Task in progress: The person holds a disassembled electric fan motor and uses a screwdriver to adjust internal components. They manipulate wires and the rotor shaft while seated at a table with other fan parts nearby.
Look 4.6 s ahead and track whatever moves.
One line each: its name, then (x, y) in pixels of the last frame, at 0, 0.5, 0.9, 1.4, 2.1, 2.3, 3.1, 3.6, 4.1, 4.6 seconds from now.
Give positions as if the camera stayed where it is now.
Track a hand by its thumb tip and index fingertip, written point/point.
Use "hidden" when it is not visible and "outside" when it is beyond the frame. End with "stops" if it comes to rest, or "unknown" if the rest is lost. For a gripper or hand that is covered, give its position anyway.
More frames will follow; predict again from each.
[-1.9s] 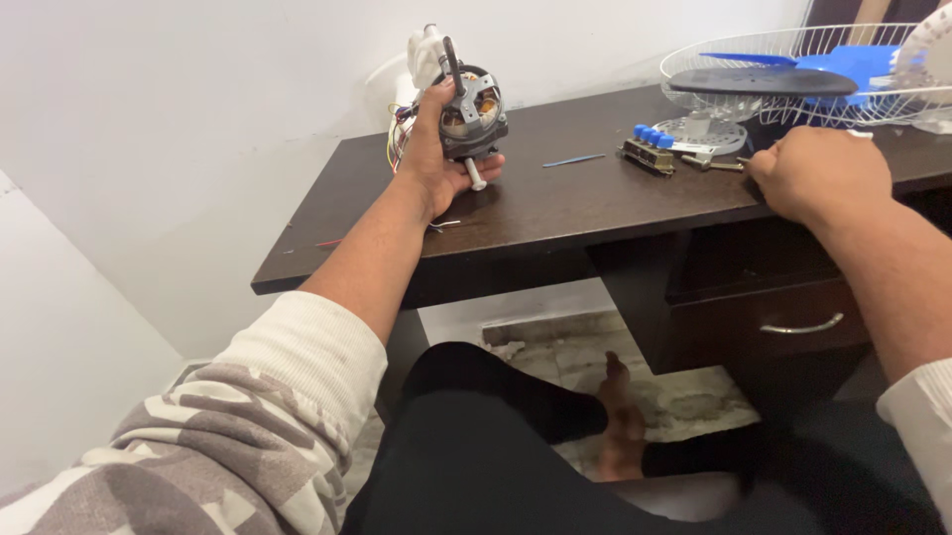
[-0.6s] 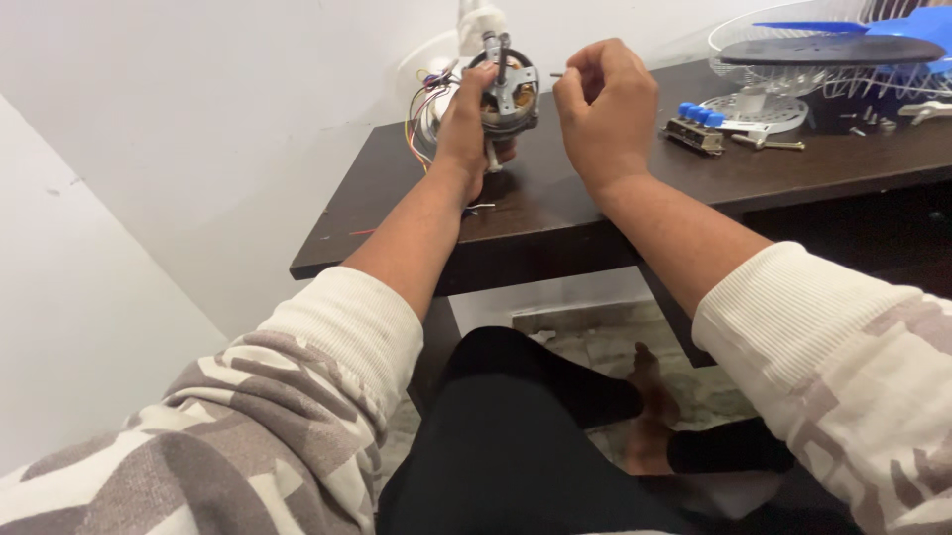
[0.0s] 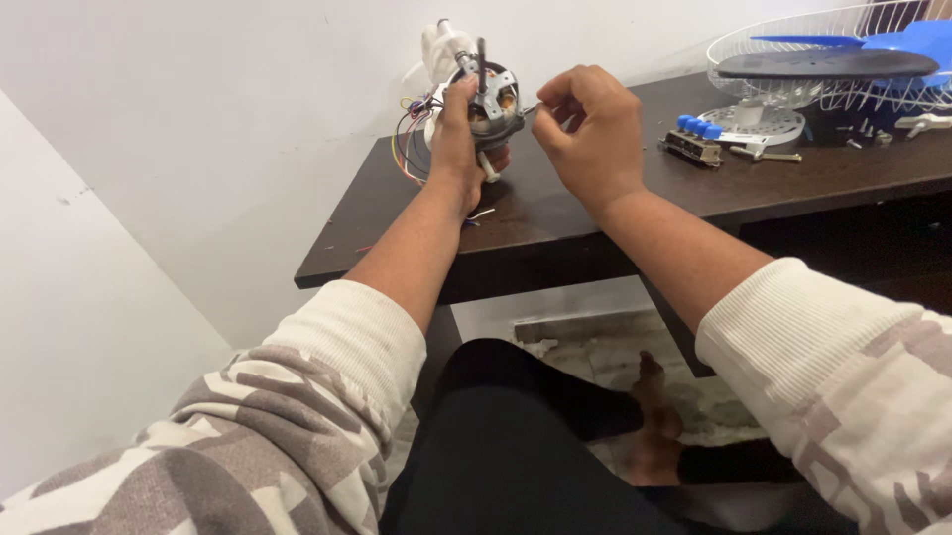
gray metal fan motor: (489, 103) (488, 102) (498, 104) (501, 106) (504, 112) (507, 111) (505, 111) (491, 111) (472, 100) (482, 101)
long thin metal screw: (531, 108) (530, 110) (533, 111) (531, 104) (527, 107) (539, 100) (536, 101) (549, 101) (529, 98) (520, 82)
left hand: (467, 80)/(493, 102) (467, 80)/(492, 105) (478, 79)/(495, 103) (483, 82)/(499, 108) (486, 84)/(507, 113) (482, 79)/(511, 115) (483, 81)/(513, 115) (457, 79)/(506, 109) (429, 92)/(506, 87) (439, 93)/(525, 98)
right hand: (542, 107)/(546, 103) (541, 105)/(540, 101) (541, 106)/(540, 102) (537, 108)/(532, 104) (531, 110)/(528, 96) (543, 105)/(546, 81) (539, 100)/(543, 95) (558, 87)/(572, 89) (547, 103)/(550, 99) (538, 86)/(545, 85)

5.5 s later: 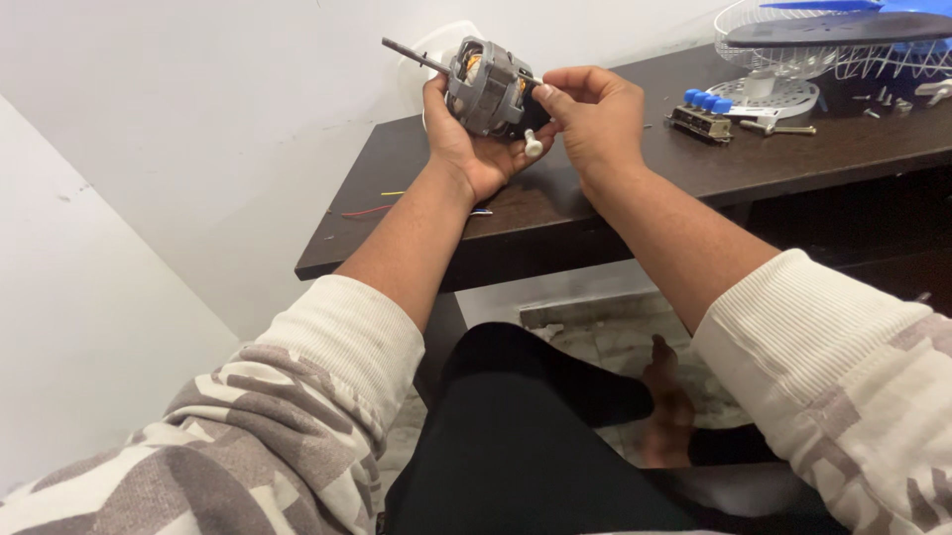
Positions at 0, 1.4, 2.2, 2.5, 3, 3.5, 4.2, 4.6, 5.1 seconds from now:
gray metal fan motor: (489, 89) (502, 86) (517, 89) (520, 89) (524, 95) (534, 104) (538, 109) stops
long thin metal screw: (531, 80) (548, 72) (546, 92) (549, 97) (547, 105) (555, 130) (557, 144) stops
left hand: (441, 73)/(523, 83) (466, 52)/(508, 92) (488, 53)/(509, 103) (490, 52)/(510, 105) (500, 55)/(510, 107) (529, 75)/(504, 113) (545, 82)/(490, 93) stops
right hand: (539, 89)/(545, 84) (564, 67)/(566, 57) (561, 86)/(560, 71) (561, 91)/(560, 79) (553, 100)/(557, 95) (556, 112)/(581, 151) (569, 137)/(574, 143) (566, 143)/(586, 135) (566, 136)/(589, 154)

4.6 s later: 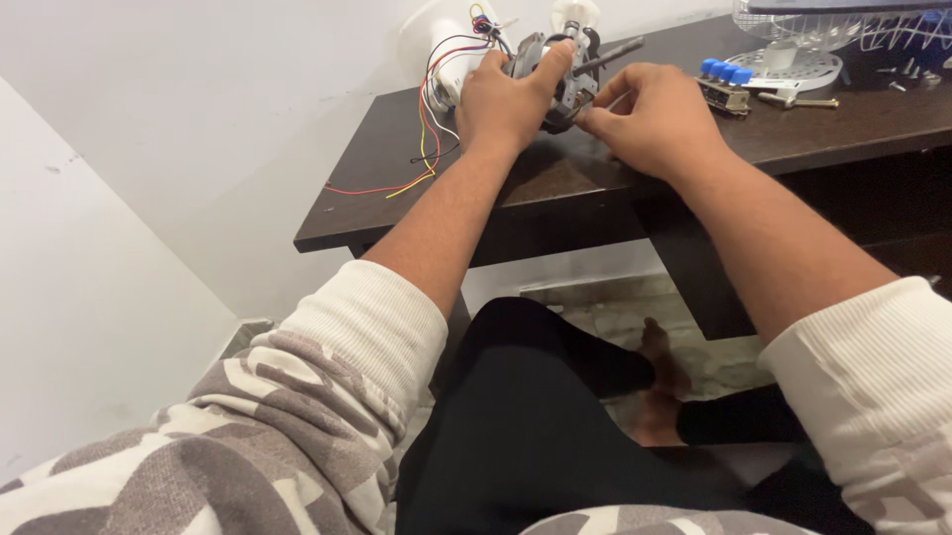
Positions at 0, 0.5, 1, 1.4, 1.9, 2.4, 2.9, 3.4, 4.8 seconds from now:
right hand: (584, 118)/(605, 111) (584, 111)/(607, 131) (591, 108)/(616, 128) (589, 124)/(600, 111) (586, 113)/(601, 134) (588, 113)/(601, 128) stops

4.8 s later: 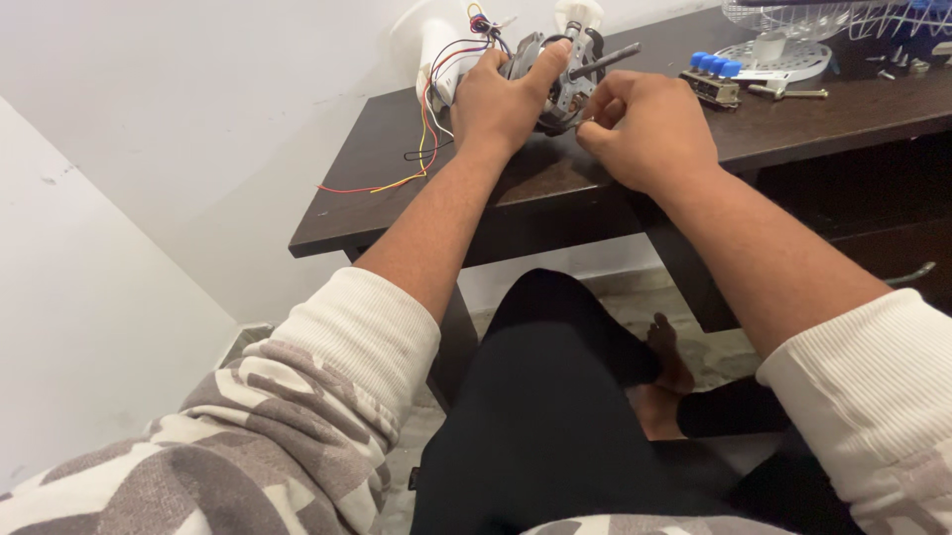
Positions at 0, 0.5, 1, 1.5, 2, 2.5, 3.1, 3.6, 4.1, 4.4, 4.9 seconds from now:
gray metal fan motor: (556, 83) (567, 80) (561, 83) (570, 84) (563, 79) (528, 68) (516, 70) (532, 56) stops
long thin metal screw: (573, 123) (582, 121) (582, 123) (586, 119) (590, 116) hidden hidden (559, 19) (559, 19) (559, 42) (563, 26)
left hand: (564, 55)/(505, 61) (574, 49)/(511, 56) (568, 52)/(503, 60) (582, 62)/(528, 69) (565, 43)/(510, 63) (501, 6)/(533, 53) (467, 1)/(530, 62) outside/(522, 54) outside (562, 19)/(546, 20) (569, 5)/outside
right hand: (583, 131)/(594, 120) (591, 129)/(604, 118) (590, 132)/(605, 116) (598, 137)/(606, 130) (595, 131)/(609, 118) (544, 64)/(552, 62) (518, 52)/(544, 33) (502, 101)/(547, 22) stops

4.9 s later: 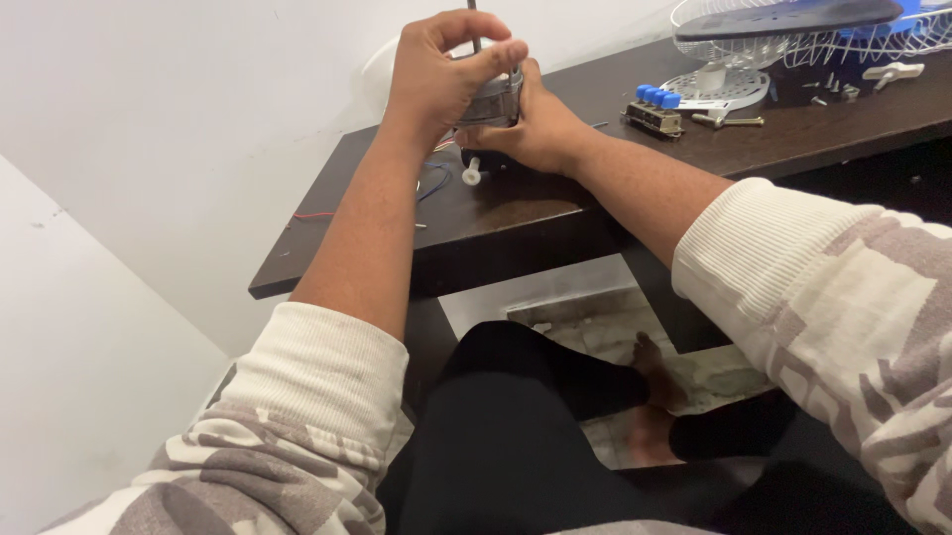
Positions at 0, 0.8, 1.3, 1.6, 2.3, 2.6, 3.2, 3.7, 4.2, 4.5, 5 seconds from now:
long thin metal screw: (516, 71) (524, 75) (521, 63) (523, 79) (526, 67) (526, 89) (527, 88) (526, 89) (527, 87) (522, 70) (525, 73)
left hand: (519, 53)/(505, 42) (530, 66)/(525, 69) (539, 74)/(519, 75) (526, 66)/(528, 66) (524, 64)/(525, 52) (535, 64)/(522, 67) (530, 64)/(523, 64) (529, 58)/(525, 59) (528, 60)/(522, 64) (512, 46)/(523, 43) (523, 57)/(524, 52)
right hand: (462, 145)/(508, 61) (469, 150)/(498, 67) (476, 142)/(494, 74) (472, 142)/(511, 60) (477, 142)/(513, 69) (473, 143)/(504, 58) (473, 146)/(509, 55) (475, 146)/(513, 61) (473, 147)/(515, 62) (476, 144)/(516, 74) (479, 148)/(517, 73)

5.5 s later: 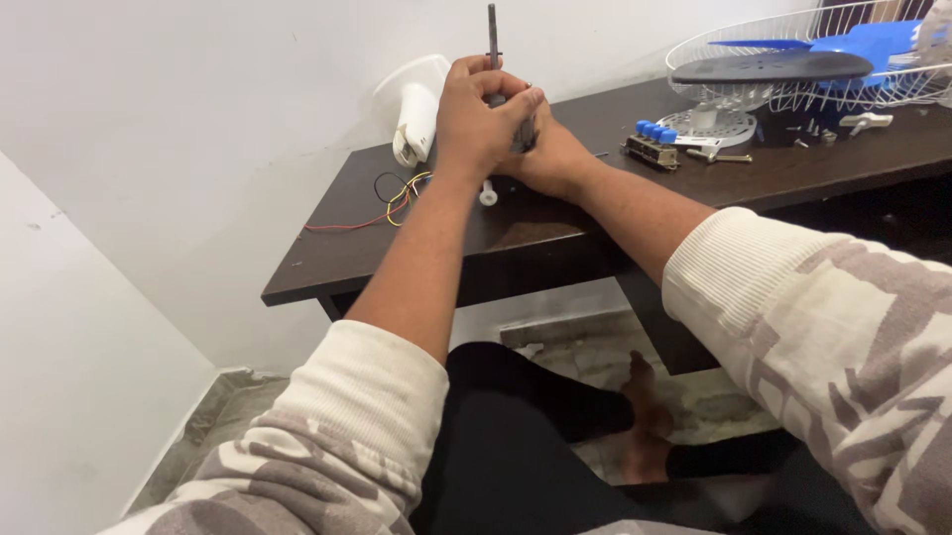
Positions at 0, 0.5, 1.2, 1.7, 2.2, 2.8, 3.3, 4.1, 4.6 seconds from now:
left hand: (536, 93)/(524, 92) (532, 86)/(521, 86) (522, 76)/(520, 78) (520, 84)/(518, 83) (516, 91)/(517, 83) (522, 85)/(511, 84) (522, 92)/(512, 92) (525, 96)/(506, 92) (530, 99)/(511, 90)
right hand: (479, 166)/(500, 83) (479, 164)/(524, 85) (472, 169)/(514, 100) (472, 173)/(516, 102) (474, 174)/(518, 104) (467, 167)/(503, 88) (474, 174)/(518, 98) (471, 175)/(506, 94) (475, 174)/(514, 87)

